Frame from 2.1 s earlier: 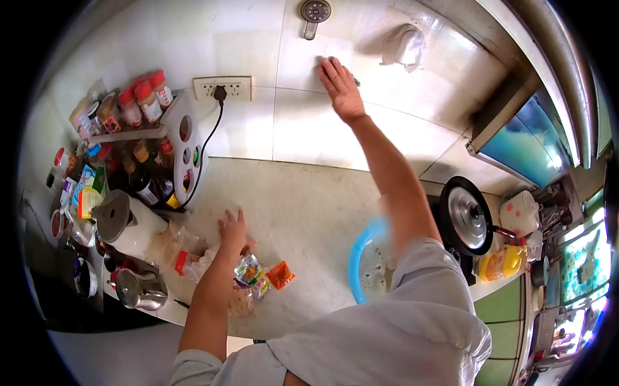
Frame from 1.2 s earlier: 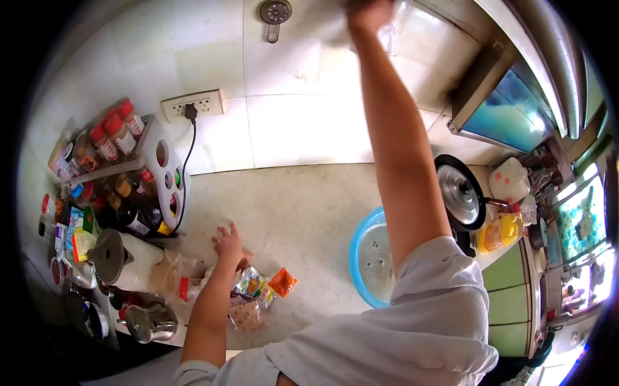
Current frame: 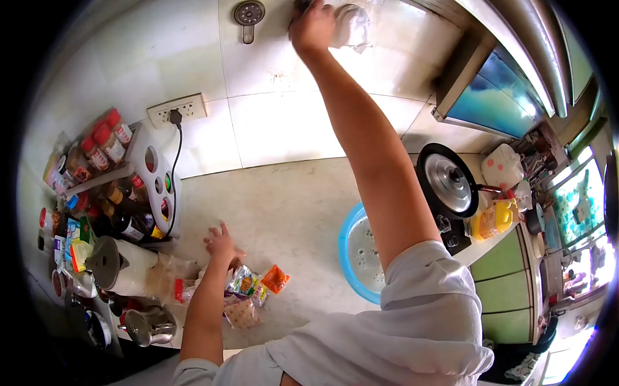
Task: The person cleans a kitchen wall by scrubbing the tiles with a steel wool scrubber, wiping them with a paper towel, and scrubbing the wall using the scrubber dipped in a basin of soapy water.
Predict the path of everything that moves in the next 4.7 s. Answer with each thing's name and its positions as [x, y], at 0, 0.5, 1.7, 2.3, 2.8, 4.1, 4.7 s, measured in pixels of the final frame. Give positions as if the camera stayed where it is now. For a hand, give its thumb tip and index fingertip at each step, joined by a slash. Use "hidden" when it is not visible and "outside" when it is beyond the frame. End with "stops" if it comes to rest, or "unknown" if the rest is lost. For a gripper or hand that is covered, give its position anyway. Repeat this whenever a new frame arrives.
steel wool scrubber: [302, 7] [318, 14] [271, 66] [304, 29] [307, 37] [367, 8] [379, 14]
right hand: [314, 2]/[326, 3] outside/[333, 1] [279, 69]/[273, 62] [303, 28]/[299, 17] [311, 48]/[309, 37] [369, 6]/outside [385, 19]/[373, 9]

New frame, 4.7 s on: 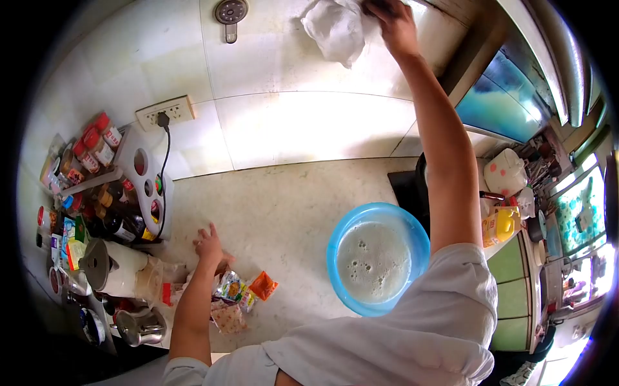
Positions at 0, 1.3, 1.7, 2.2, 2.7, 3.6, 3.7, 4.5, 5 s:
white paper towel: [334, 30] [334, 30] [310, 172] [419, 6] outside outside outside [297, 22] [293, 31]
right hand: [380, 13]/[366, 2] [366, 155]/[357, 149] [298, 178]/[299, 177] [408, 5]/[415, 5] outside outside outside [303, 30]/[301, 21] [301, 33]/[299, 25]

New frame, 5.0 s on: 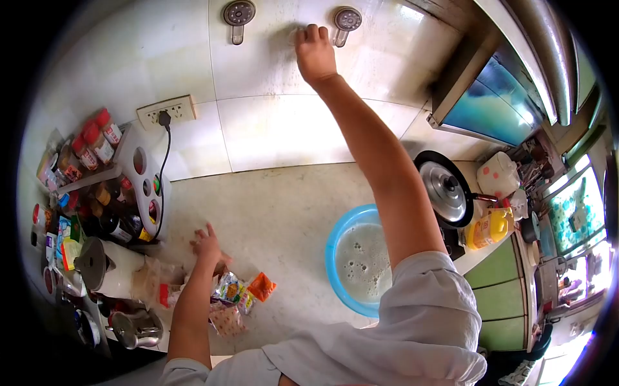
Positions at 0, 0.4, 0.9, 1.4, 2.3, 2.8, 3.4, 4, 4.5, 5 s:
white paper towel: [298, 36] [323, 45] [350, 57] [332, 56] [299, 57] [269, 101] [292, 195] stops
right hand: [304, 38]/[303, 30] outside [354, 55]/[350, 51] [321, 5]/outside [300, 58]/[297, 51] [270, 109]/[265, 103] [369, 194]/[377, 190] [404, 225]/[409, 222] [417, 239]/[420, 238] [368, 112]/[376, 102]

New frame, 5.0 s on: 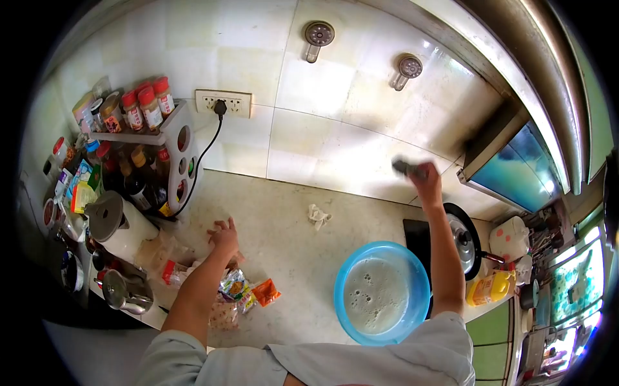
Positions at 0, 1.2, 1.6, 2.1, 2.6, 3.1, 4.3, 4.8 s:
steel wool scrubber: [404, 168] outside [339, 3] outside outside [196, 12] [206, 8] outside
right hand: [410, 156]/[419, 149] outside [330, 1]/outside outside outside [201, 18]/[201, 6] [208, 7]/outside [257, 5]/outside

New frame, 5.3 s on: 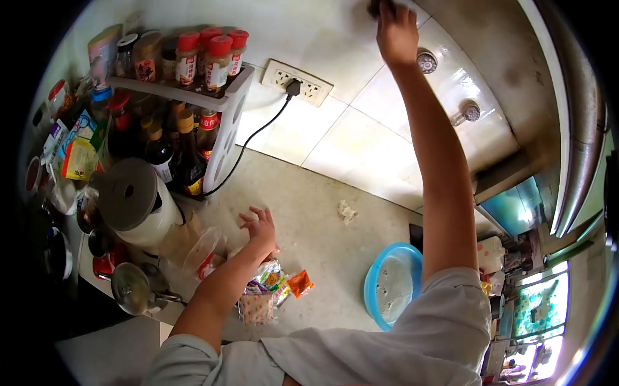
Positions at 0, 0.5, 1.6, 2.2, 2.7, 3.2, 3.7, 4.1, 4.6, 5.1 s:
steel wool scrubber: [379, 9] hidden [319, 67] [289, 55] [343, 76] [351, 89] [339, 80] [335, 64] [358, 74] [406, 34]
right hand: [381, 17]/[378, 4] outside [323, 78]/[314, 71] [296, 69]/[285, 61] [343, 82]/[335, 75] [352, 90]/[343, 83] [341, 80]/[334, 72] [341, 72]/[337, 64] [366, 75]/[363, 67] [410, 45]/[409, 37]

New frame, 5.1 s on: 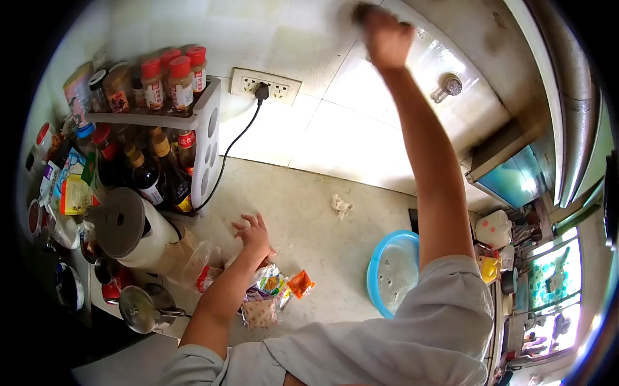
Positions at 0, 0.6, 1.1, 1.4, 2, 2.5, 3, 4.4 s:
steel wool scrubber: [364, 15] [335, 53] [312, 104] [300, 89] [271, 56] [286, 114] [296, 124] [297, 190]
right hand: [371, 26]/[368, 17] [343, 58]/[341, 54] [313, 104]/[313, 101] [327, 43]/[327, 39] [275, 69]/[271, 62] [292, 122]/[288, 117] [301, 129]/[295, 123] [299, 190]/[299, 183]

